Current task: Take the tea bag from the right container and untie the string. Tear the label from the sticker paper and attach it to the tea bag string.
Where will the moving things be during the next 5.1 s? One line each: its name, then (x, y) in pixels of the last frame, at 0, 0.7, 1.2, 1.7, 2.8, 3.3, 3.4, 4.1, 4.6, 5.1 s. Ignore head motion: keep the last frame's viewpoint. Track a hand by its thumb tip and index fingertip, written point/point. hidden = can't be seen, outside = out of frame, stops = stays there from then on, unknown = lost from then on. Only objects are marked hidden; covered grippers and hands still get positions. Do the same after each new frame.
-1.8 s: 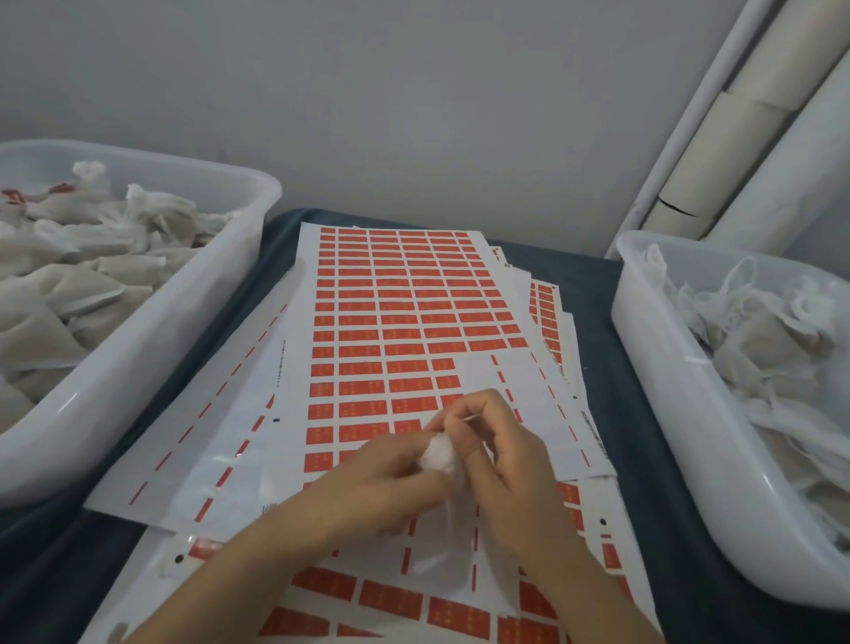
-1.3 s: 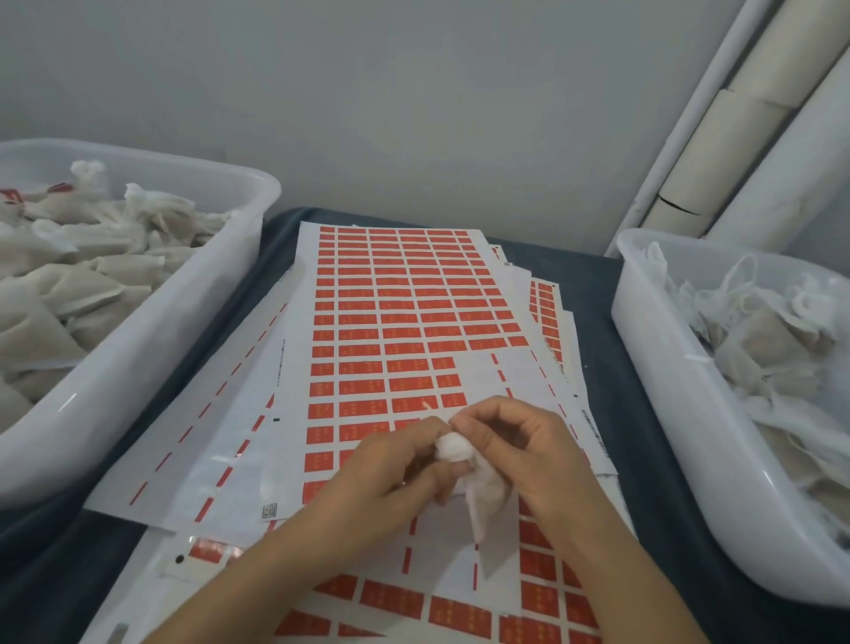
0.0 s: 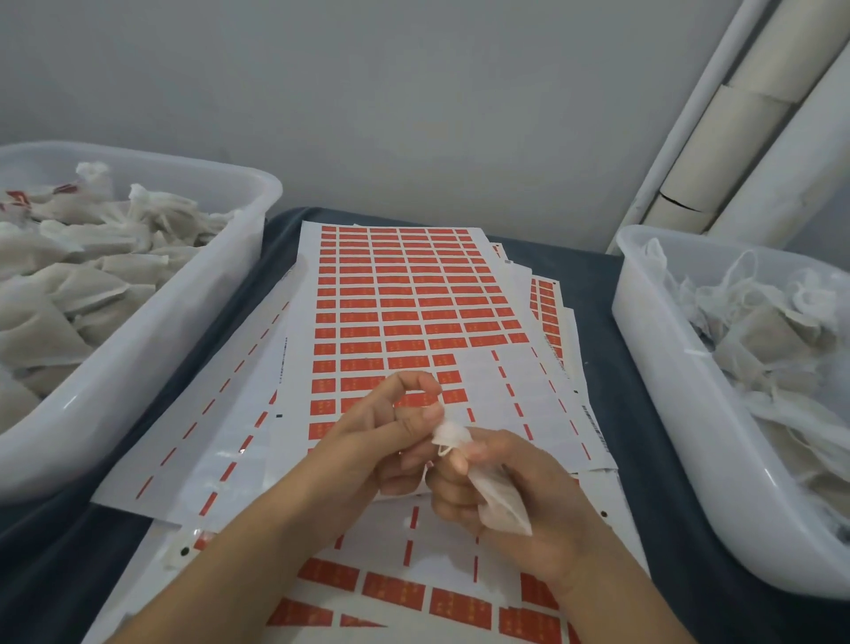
white tea bag with string: (489, 485) (488, 462) (479, 477) (418, 446) (338, 447) hidden hidden hidden hidden hidden
left hand: (446, 412)/(452, 398) (468, 437)/(452, 426) (429, 394)/(436, 433) (354, 325)/(373, 366) (462, 472)/(466, 457) (442, 480)/(442, 412) (435, 486)/(435, 426) (458, 477)/(441, 466) (434, 449)/(429, 423) (426, 461)/(421, 439)
right hand: (448, 446)/(449, 464) (441, 427)/(438, 421) (425, 445)/(444, 373) (451, 400)/(447, 382) (458, 481)/(448, 496) (431, 463)/(424, 413) (431, 455)/(422, 416) (444, 431)/(456, 393) (440, 444)/(455, 398) (436, 445)/(455, 397)

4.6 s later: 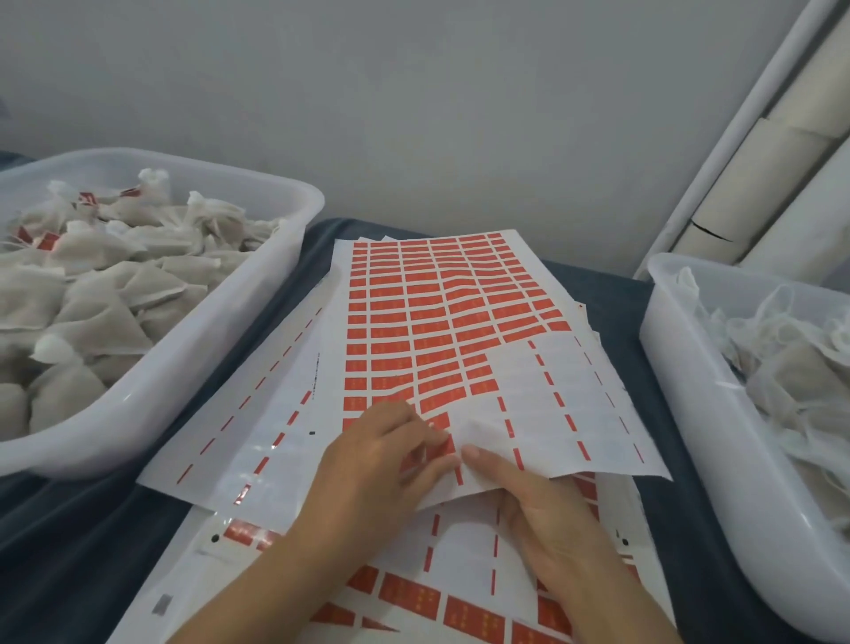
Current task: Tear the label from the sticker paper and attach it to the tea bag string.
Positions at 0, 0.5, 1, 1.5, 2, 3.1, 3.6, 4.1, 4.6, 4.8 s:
sheet of red stickers: (462, 351) (457, 355) (463, 349) (454, 359) (438, 361) (429, 368) stops
red sticker label: (434, 454) (434, 454) (430, 456) (425, 458) (373, 384) (537, 382) (514, 339) (494, 360) (458, 440) (459, 443)
left hand: (461, 462)/(455, 436) (452, 472)/(446, 451) (450, 479)/(447, 458) (458, 466)/(442, 453) (386, 375)/(375, 373) (487, 475)/(465, 457) (494, 490)/(476, 481) (452, 444)/(455, 444) (453, 447)/(456, 454) (449, 442)/(453, 459)
right hand: (466, 458)/(480, 413) (462, 458)/(481, 412) (465, 460)/(479, 424) (459, 453)/(473, 419) (427, 467)/(421, 547) (533, 392)/(541, 363) (468, 458)/(497, 365) (474, 432)/(500, 369) (469, 448)/(453, 429) (468, 448)/(460, 422)

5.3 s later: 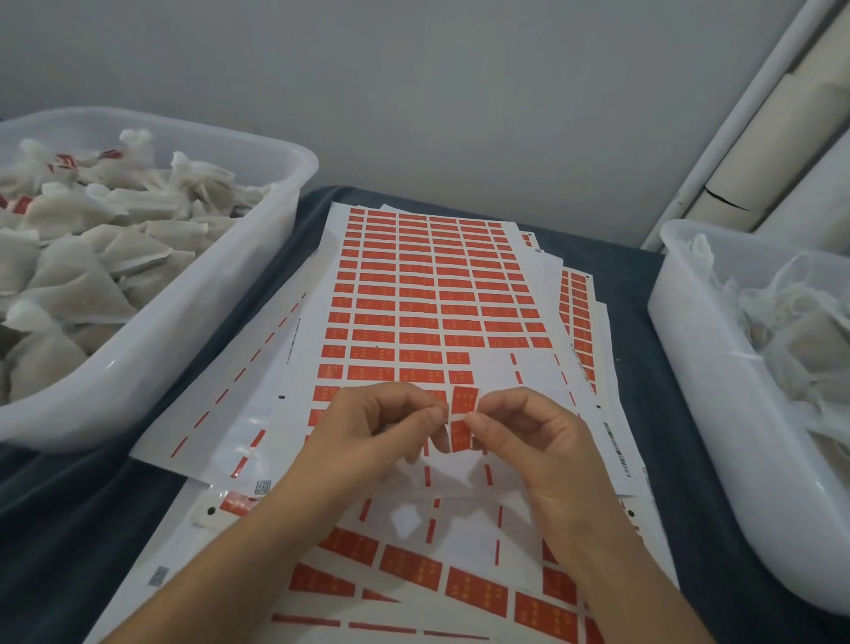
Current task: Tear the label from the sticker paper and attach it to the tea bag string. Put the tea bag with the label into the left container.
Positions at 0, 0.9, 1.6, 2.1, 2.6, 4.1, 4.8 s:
white tea bag with string: (396, 465) hidden (403, 478) (411, 481) (407, 482) hidden hidden
red sticker label: (464, 417) (473, 422) (453, 396) (466, 402) (467, 407) hidden hidden
left hand: (450, 397)/(463, 421) (456, 449)/(467, 426) (437, 388)/(459, 388) (453, 406)/(471, 386) (455, 408)/(467, 412) unknown
right hand: (474, 424)/(467, 406) (478, 437)/(484, 389) (461, 432)/(454, 411) (483, 416)/(471, 406) (479, 421)/(477, 409) unknown

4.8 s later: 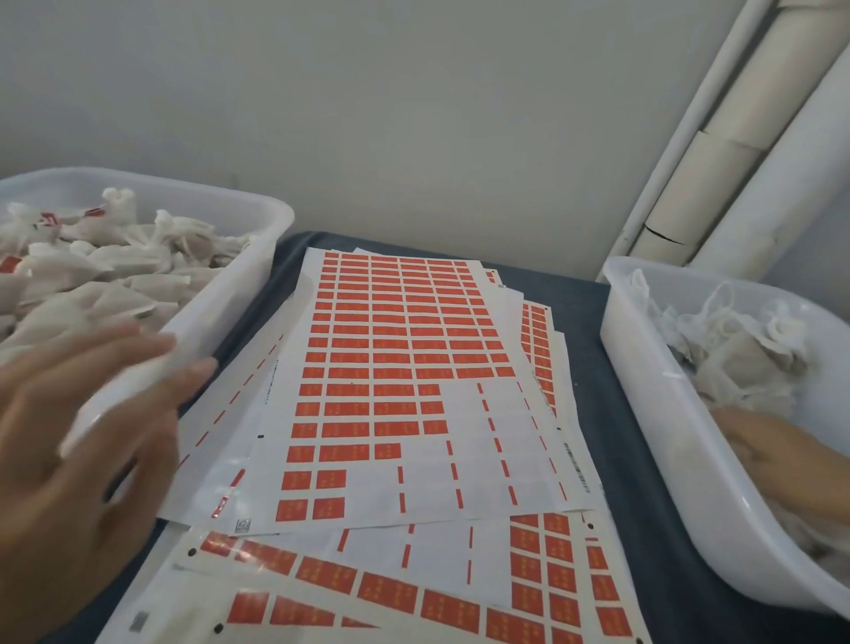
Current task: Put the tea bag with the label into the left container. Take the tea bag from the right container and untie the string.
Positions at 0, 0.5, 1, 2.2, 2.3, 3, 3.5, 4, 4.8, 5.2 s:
white tea bag with string: hidden (740, 382) (390, 441) (398, 536) (417, 535) (365, 418) (399, 488) (438, 499) (424, 483) (423, 488)

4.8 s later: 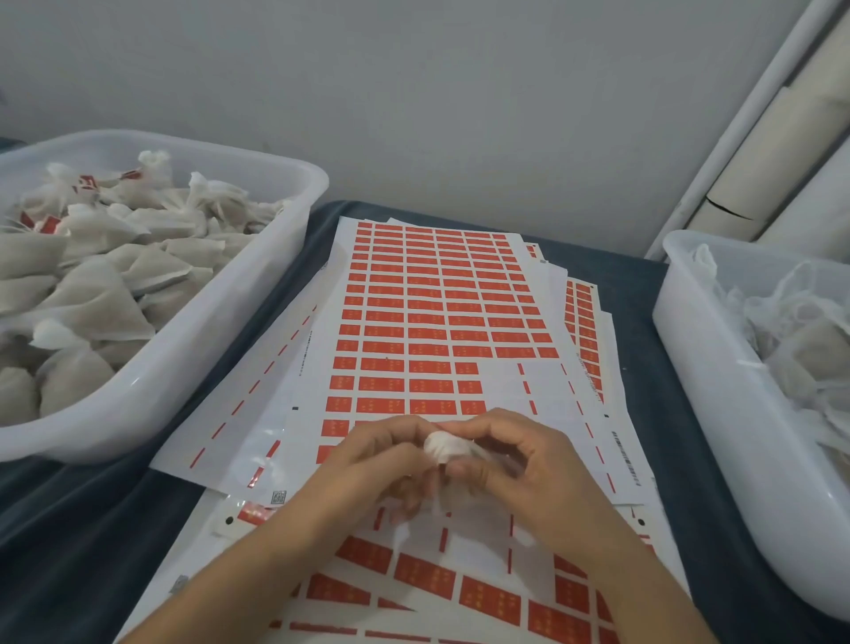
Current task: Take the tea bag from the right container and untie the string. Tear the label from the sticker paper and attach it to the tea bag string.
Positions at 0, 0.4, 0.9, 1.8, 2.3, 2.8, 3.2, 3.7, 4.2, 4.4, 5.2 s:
white tea bag with string: (467, 467) (465, 472) (487, 441) (459, 478) (244, 453) (180, 494) hidden hidden hidden hidden hidden
sheet of red stickers: (438, 348) (438, 348) (438, 348) (438, 348) (438, 348) (438, 348) (450, 360) (457, 356) (461, 367) stops
red sticker label: hidden hidden hidden (348, 491) (348, 491) (348, 491) (348, 491) (348, 491) (348, 491) (404, 461) (435, 459)
left hand: (464, 453)/(468, 461) (452, 437)/(442, 409) (482, 460)/(460, 430) (375, 353)/(393, 383) (318, 436)/(310, 417) (370, 494)/(369, 440) (393, 478)/(371, 455) (364, 428)/(369, 463) (399, 477)/(407, 484) (404, 484)/(419, 488) (377, 491)/(382, 504)
right hand: (441, 466)/(430, 434) (463, 442)/(433, 440) (480, 428)/(450, 419) (459, 442)/(445, 404) (373, 529)/(370, 450) (398, 492)/(392, 464) (418, 476)/(408, 444) (414, 465)/(414, 427) (408, 485)/(402, 441) (404, 490)/(401, 442) (453, 441)/(435, 448)

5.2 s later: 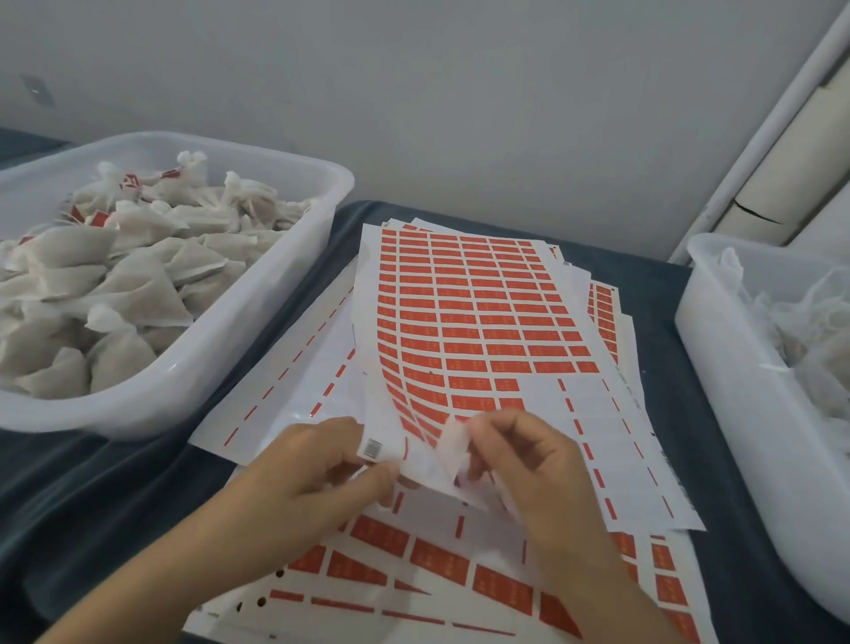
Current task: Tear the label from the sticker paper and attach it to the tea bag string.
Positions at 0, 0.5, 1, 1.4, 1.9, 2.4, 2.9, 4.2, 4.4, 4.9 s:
white tea bag with string: hidden (283, 508) (430, 448) (428, 440) (427, 431) (431, 436) (434, 435) (434, 439) (442, 414) hidden
sheet of red stickers: (478, 359) (459, 353) stops
red sticker label: (454, 446) (489, 376) (535, 378) (534, 341) (543, 339) (505, 403) stops
left hand: (399, 471)/(402, 488) (358, 437)/(393, 438) (489, 376)/(505, 376) (502, 408)/(495, 389) (487, 384)/(488, 398) (494, 396)/(493, 412) (502, 399)/(504, 415) (499, 407)/(501, 422) (510, 408)/(503, 345) (492, 419)/(495, 393)
right hand: (472, 430)/(453, 438) (505, 414)/(488, 397) (558, 387)/(536, 360) (503, 408)/(531, 346) (523, 386)/(543, 345) (518, 406)/(505, 400) (516, 408)/(508, 402) (520, 401)/(503, 396) (519, 400)/(503, 395) (514, 407)/(508, 407)

